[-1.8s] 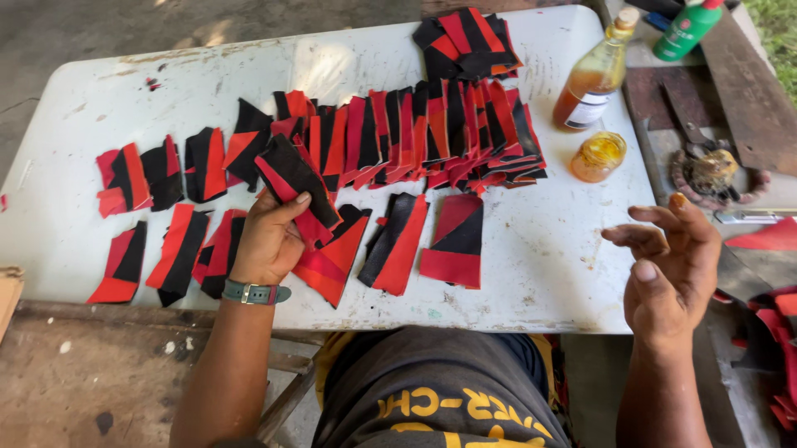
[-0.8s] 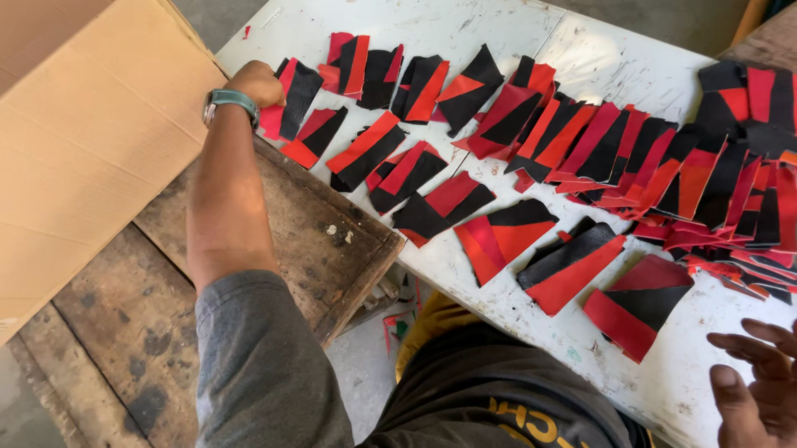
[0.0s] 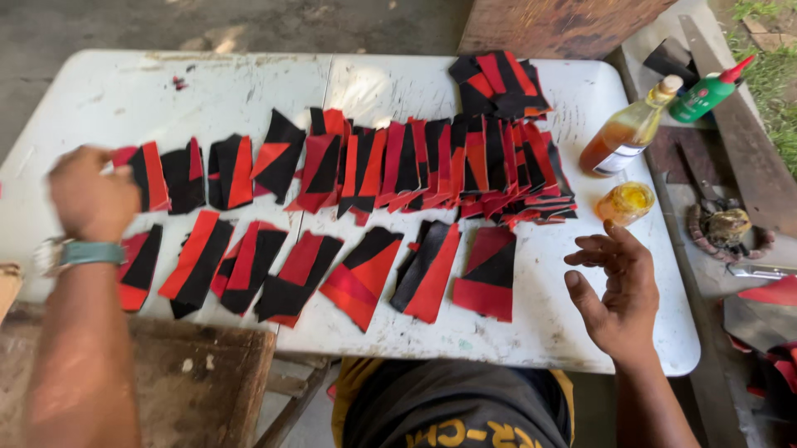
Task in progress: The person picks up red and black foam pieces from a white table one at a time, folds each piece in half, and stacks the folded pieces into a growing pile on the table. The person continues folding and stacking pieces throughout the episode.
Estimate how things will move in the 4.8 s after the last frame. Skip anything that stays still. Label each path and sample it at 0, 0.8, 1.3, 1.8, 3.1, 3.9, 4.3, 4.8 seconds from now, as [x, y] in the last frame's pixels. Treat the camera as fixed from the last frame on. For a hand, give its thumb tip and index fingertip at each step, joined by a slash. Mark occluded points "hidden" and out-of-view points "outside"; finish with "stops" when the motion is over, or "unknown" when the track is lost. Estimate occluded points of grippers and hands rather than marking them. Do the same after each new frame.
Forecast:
black foam piece with crimson band: [497, 76] [497, 76] [506, 83] [499, 73] [579, 227] [549, 285] [553, 263] [535, 253]
left hand: [125, 162]/[114, 156] [538, 110]/[533, 70] [511, 61]/[503, 68] [512, 110]/[513, 92] [573, 209]/[577, 181] [612, 329]/[612, 325] [590, 250]/[598, 235] [566, 229]/[571, 221]
right hand: [569, 276]/[609, 228] [598, 259]/[646, 217] [597, 261]/[641, 220] [599, 266]/[641, 226] [632, 301]/[703, 239] [619, 234]/[630, 207] [619, 237]/[631, 205] [628, 301]/[639, 245]

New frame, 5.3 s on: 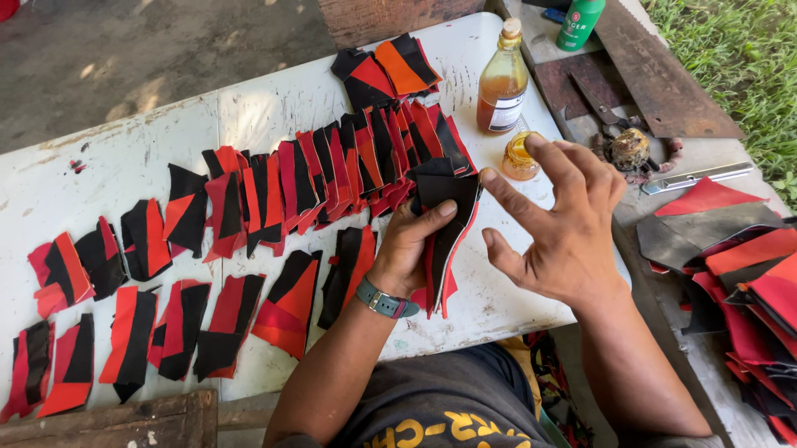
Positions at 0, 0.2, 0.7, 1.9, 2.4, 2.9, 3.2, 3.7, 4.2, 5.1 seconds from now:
black foam piece with crimson band: [446, 230] [445, 230] [444, 232] [436, 215] [419, 229] [436, 218] [441, 223] [436, 218] [431, 195] [414, 198]
left hand: [450, 206]/[459, 184] [450, 201]/[459, 196] [446, 206]/[457, 201] [437, 217]/[435, 194] [419, 220]/[425, 202] [440, 211]/[443, 189] [445, 215]/[452, 195] [440, 212]/[446, 196] [431, 192]/[431, 170] [424, 220]/[425, 198]
right hand: [489, 228]/[494, 174] [488, 250]/[481, 197] [489, 240]/[493, 177] [458, 253]/[501, 180] [514, 191]/[522, 153] [532, 216]/[540, 183] [497, 272]/[486, 216] [476, 275]/[476, 224] [463, 262]/[491, 195] [533, 177]/[532, 152]

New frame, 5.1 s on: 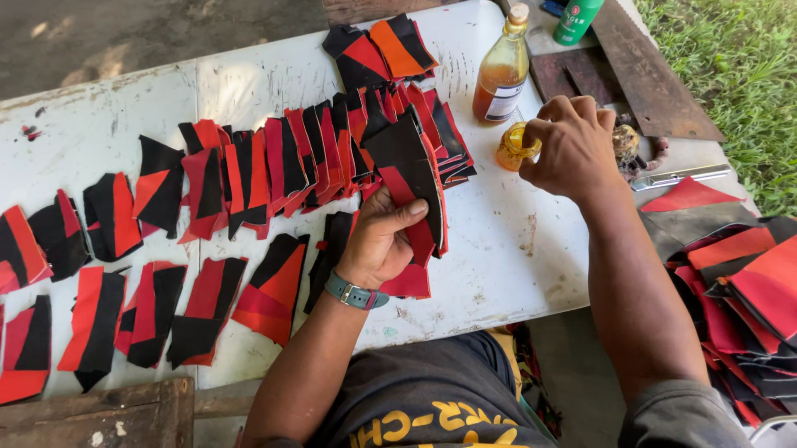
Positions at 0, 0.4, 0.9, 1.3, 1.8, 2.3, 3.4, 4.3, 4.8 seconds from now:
black foam piece with crimson band: [411, 183] [419, 184] [420, 168] [431, 172] [420, 175] [424, 190] [400, 187] [412, 208] [391, 193]
left hand: [420, 206]/[422, 183] [425, 208]/[426, 187] [430, 197]/[431, 175] [437, 195]/[441, 172] [429, 199]/[434, 183] [428, 218]/[434, 196] [416, 212]/[422, 195] [424, 234]/[429, 205] [415, 217]/[418, 194]
right hand: [526, 169]/[527, 144] [518, 175]/[516, 145] [529, 203]/[525, 168] [486, 286]/[469, 232] [484, 314]/[460, 259] [474, 281]/[455, 217] [452, 294]/[443, 241] [463, 272]/[447, 206] [456, 306]/[438, 239]

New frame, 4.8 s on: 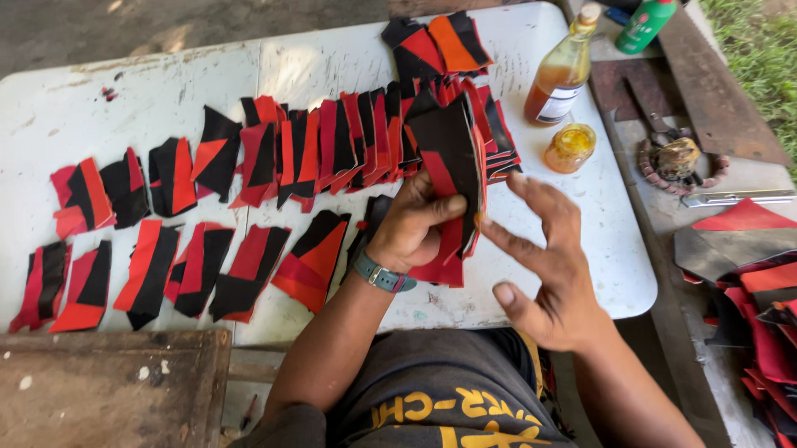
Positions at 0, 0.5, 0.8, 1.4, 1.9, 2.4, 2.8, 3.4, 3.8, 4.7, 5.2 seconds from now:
black foam piece with crimson band: [451, 168] [443, 175] [453, 179] [459, 202] [493, 236] [510, 247] stops
red rectangular foam piece with black wedge: [440, 266] [440, 266] [440, 266] [440, 266] [440, 266] [440, 266] [440, 266] [437, 244] [446, 252] [335, 181] [449, 100]
left hand: [459, 203]/[464, 182] [460, 206]/[460, 187] [462, 214]/[465, 192] [451, 233]/[468, 203] [494, 251]/[498, 237] [516, 260]/[505, 247] [448, 248]/[442, 222] [447, 226]/[434, 196] [451, 223]/[442, 195] [336, 152]/[315, 135] [459, 72]/[451, 56]
right hand: [494, 289]/[482, 223] [497, 259]/[491, 211] [486, 242]/[504, 171] [519, 202]/[516, 139] [653, 212]/[701, 160] [540, 244]/[557, 187] [524, 250]/[542, 186] [538, 237]/[567, 179] [555, 209]/[502, 175] [499, 250]/[452, 223] [552, 228]/[507, 196]

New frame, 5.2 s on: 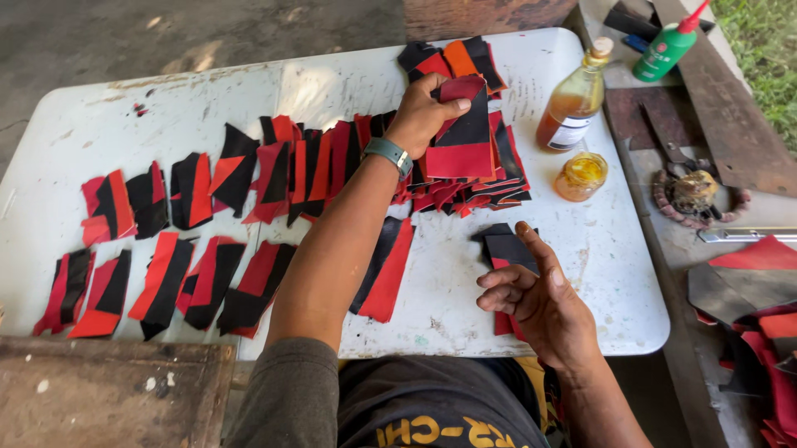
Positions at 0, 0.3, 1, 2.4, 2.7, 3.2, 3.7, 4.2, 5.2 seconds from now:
red rectangular foam piece with black wedge: [460, 129] [467, 134] [461, 155] [461, 155] hidden hidden hidden hidden hidden
black and orange-red long foam piece: [385, 269] [385, 269] [377, 272] [459, 132] stops
orange, crimson and black tapered foam piece: [317, 289] [317, 289] [317, 289] [317, 289] [317, 289] [308, 291] [311, 293] [360, 259] [416, 290]
left hand: [472, 100]/[464, 83] [477, 112]/[462, 88] [389, 247]/[383, 225] [435, 107]/[424, 79] [321, 244]/[328, 222] [332, 254]/[326, 242] [332, 255]/[327, 244] [338, 233]/[318, 224] [425, 269]/[415, 254]
right hand: [560, 267]/[516, 227] [564, 268]/[521, 228] [419, 263]/[441, 192] [448, 298]/[506, 231] [433, 294]/[478, 227] [459, 264]/[460, 219] [463, 259]/[461, 224] [412, 285]/[457, 211] [464, 214]/[508, 133]

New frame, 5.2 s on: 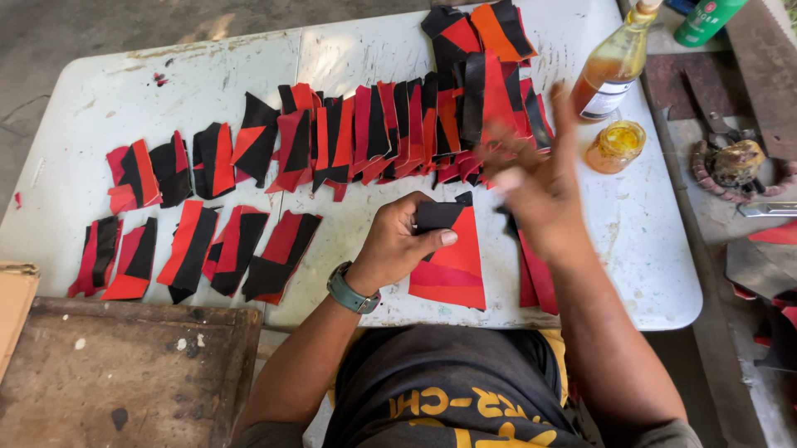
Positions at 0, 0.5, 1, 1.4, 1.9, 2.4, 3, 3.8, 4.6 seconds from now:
orange, crimson and black tapered foam piece: [447, 255] [468, 104] [466, 96] stops
black foam piece with red patch: [281, 256] [281, 256] [281, 256] [281, 256] [302, 246] [386, 204] [415, 240] [455, 90] [430, 106]
left hand: [456, 235]/[445, 221] [475, 79]/[473, 50] [424, 84]/[409, 54] [291, 235]/[304, 200] [323, 213]/[315, 195] [387, 165]/[372, 152] [417, 194]/[405, 177] [464, 49]/[450, 31] [246, 239]/[257, 199]
right hand: [506, 172]/[551, 91] [490, 247]/[547, 180] [476, 260]/[516, 196] [461, 264]/[493, 199] [452, 246]/[474, 183] [479, 226]/[454, 172] [534, 160]/[461, 131] [529, 141]/[511, 119] [493, 218]/[495, 163]

